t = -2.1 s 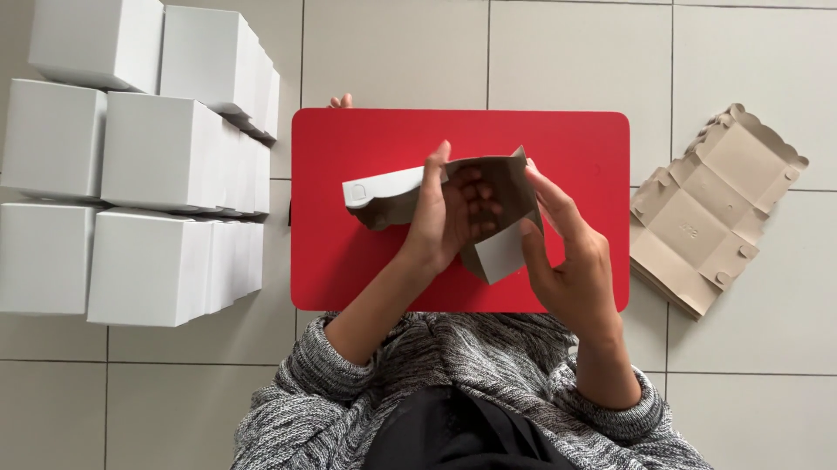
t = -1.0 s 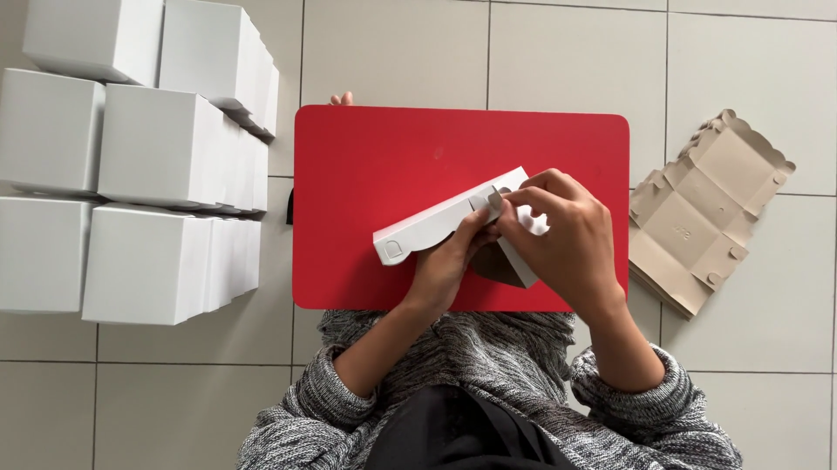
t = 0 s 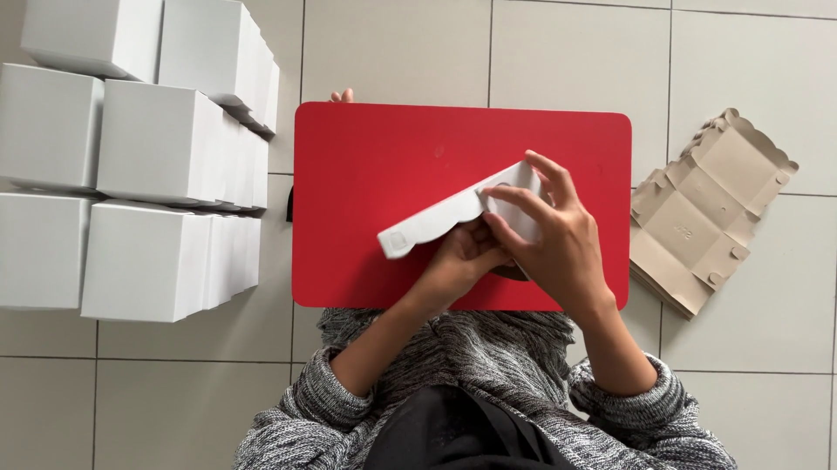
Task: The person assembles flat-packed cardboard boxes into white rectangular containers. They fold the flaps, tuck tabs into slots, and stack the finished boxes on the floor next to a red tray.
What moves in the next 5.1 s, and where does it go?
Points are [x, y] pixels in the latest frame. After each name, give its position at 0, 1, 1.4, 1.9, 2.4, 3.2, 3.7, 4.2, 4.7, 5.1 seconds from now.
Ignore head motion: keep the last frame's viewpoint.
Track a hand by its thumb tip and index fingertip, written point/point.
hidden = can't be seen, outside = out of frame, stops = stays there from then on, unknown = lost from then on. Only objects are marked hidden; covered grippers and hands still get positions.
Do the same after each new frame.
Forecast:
white cardboard box: [477, 209] [480, 210] [482, 196] [476, 193] [482, 202] [512, 236] [495, 202] [493, 195] [448, 189] [457, 182]
left hand: [519, 254]/[518, 219] [520, 232]/[507, 228] [517, 222]/[505, 211] [493, 225]/[483, 217] [480, 321]/[498, 306] [494, 246]/[481, 178] [473, 229]/[494, 219] [503, 244]/[469, 149] [480, 244]/[489, 168] [463, 228]/[425, 165]
right hand: [490, 212]/[490, 190] [522, 243]/[539, 222] [532, 219]/[547, 228] [517, 226]/[520, 224] [580, 184]/[574, 168] [535, 195]/[557, 157] [521, 274]/[506, 232] [516, 254]/[552, 168] [504, 190]/[502, 163] [506, 177]/[502, 159]

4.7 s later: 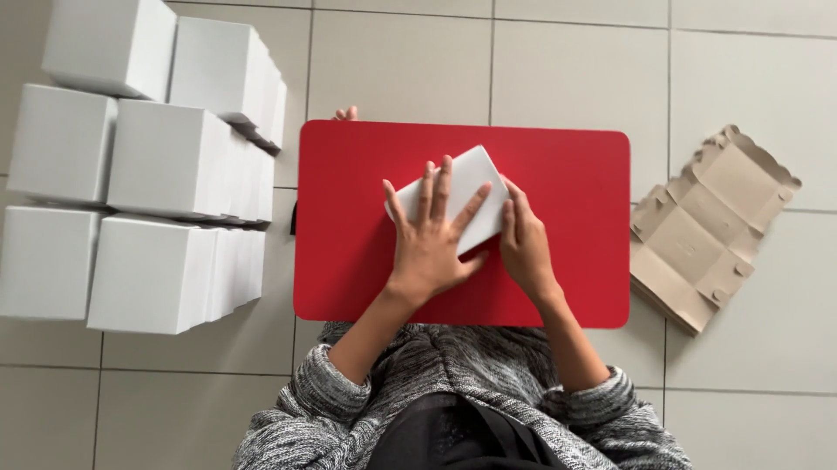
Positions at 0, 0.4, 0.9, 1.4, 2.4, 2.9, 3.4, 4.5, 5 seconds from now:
white cardboard box: [451, 202] [449, 196] [339, 103] [194, 51] [202, 55] stops
white cardboard box with brown inside: [709, 227] [709, 227] [709, 227] [709, 227] [709, 227] [709, 227] [709, 227] [733, 231] outside
left hand: [481, 257]/[491, 183] [465, 242]/[427, 179] [358, 185]/[315, 150] [292, 119]/[224, 104] [332, 128]/[267, 98] [550, 223]/[563, 186] [619, 250]/[642, 240] [645, 282]/[656, 276] [733, 212]/[739, 199]
right hand: [506, 204]/[504, 178] [508, 191]/[504, 174] [389, 77]/[390, 68] outside [298, 37]/[321, 0] [656, 194]/[683, 172] [639, 284]/[651, 263] [715, 272]/[709, 260] outside

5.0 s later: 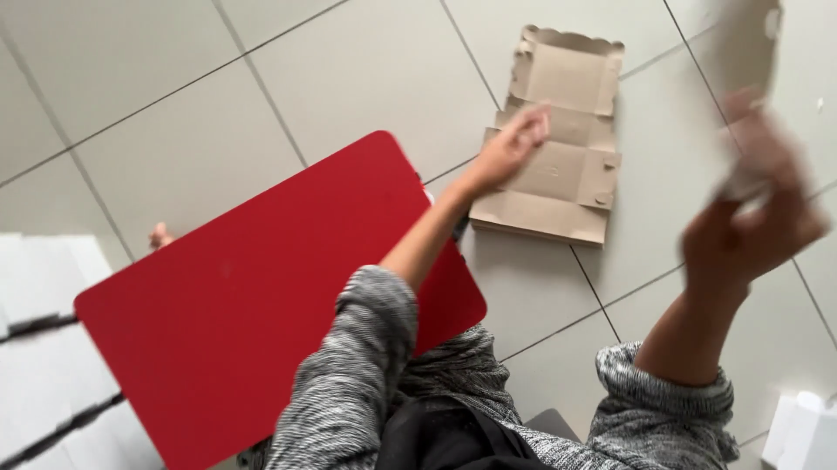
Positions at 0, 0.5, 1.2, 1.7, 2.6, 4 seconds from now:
white cardboard box with brown inside: [745, 72] [261, 259] [271, 254] [279, 259] [289, 282] [295, 285]
left hand: [536, 140]/[543, 116] [163, 243]/[192, 217] [283, 356]/[251, 320] [317, 393]/[278, 340] [284, 324]/[242, 291] [284, 282]/[252, 246]
right hand: [764, 166]/[739, 188] [353, 334]/[316, 333] [347, 307]/[333, 265] [370, 379]/[345, 311] [321, 302]/[293, 273] [299, 273]/[277, 241]

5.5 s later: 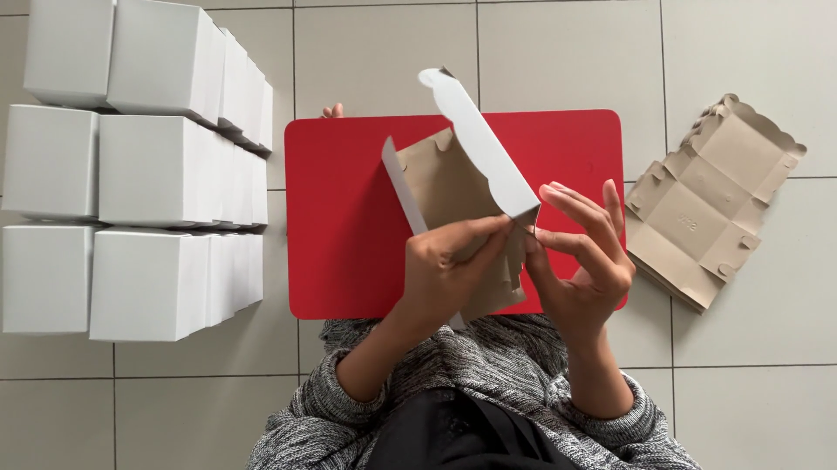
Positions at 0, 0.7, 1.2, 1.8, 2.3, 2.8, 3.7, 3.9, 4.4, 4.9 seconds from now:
white cardboard box with brown inside: [464, 189] [449, 183] [489, 229] [441, 244] [448, 241] [441, 225] [438, 187] [445, 163] [449, 151] [450, 142]
left hand: [510, 234]/[513, 224] [507, 251]/[508, 229] [445, 299]/[443, 316] [484, 324]/[460, 282] [486, 318]/[458, 290] [484, 302]/[461, 287] [462, 293]/[472, 295] [419, 308]/[427, 265] [490, 242]/[488, 203] [461, 207]/[467, 187]
right hand: [522, 234]/[530, 243] [503, 237]/[514, 239] [598, 206]/[610, 148] [502, 271]/[506, 266] [491, 262]/[500, 270] [483, 255]/[477, 253] [470, 291]/[474, 290] [429, 292]/[429, 276] [565, 148]/[597, 119] [559, 129]/[569, 96]

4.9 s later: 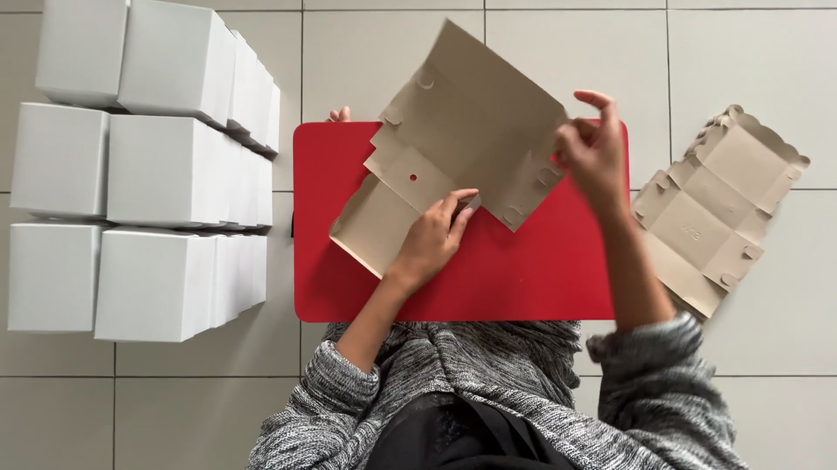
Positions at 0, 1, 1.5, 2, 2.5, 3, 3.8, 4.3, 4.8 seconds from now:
white cardboard box with brown inside: [458, 146] [426, 169] [423, 174] [423, 180] [415, 184] [403, 206] [416, 204] [400, 167] [462, 224]
left hand: [468, 212]/[475, 191] [446, 224]/[447, 223] [468, 234]/[469, 233] [473, 269]/[478, 212] [457, 242]/[458, 236] [449, 237]/[451, 239] [458, 252]/[461, 224] [469, 239]/[466, 220] [496, 289]/[514, 245]
right hand: [567, 136]/[578, 103] [492, 241]/[498, 246] [485, 237]/[489, 245] [466, 238]/[492, 211] [465, 236]/[499, 202] [479, 237]/[480, 235] [464, 249]/[496, 215] [542, 218]/[486, 185] [549, 243]/[520, 182]

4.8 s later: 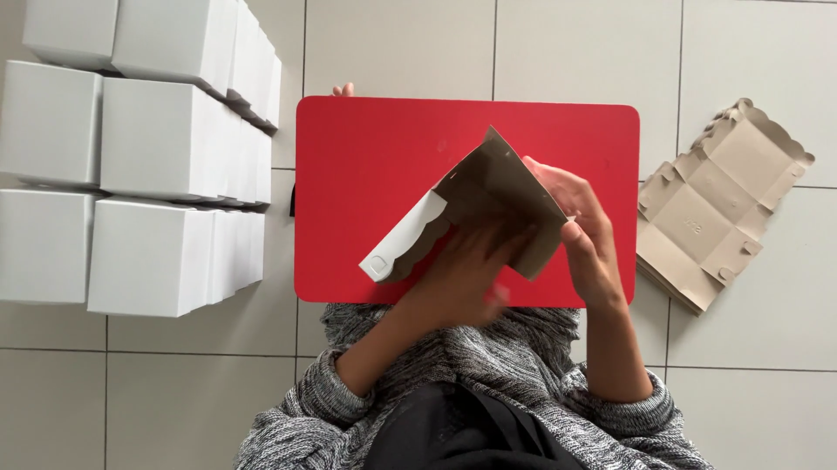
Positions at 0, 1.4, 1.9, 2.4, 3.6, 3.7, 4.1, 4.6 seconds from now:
white cardboard box with brown inside: [473, 209] [461, 205] [461, 212] [459, 211] [463, 212] [465, 206] [467, 198] [461, 190]
left hand: [503, 277]/[524, 233] [469, 201]/[469, 190] [474, 211]/[479, 198] [470, 207]/[485, 207] [501, 230]/[504, 214] [494, 227]/[499, 214] [501, 213]/[498, 215] [489, 218]/[480, 203]
right hand: [568, 230]/[538, 168] [495, 248]/[498, 173] [480, 217]/[494, 197] [493, 206]/[493, 202] [477, 222]/[482, 181] [491, 232]/[502, 196] [521, 214]/[532, 221] [504, 219]/[516, 226]

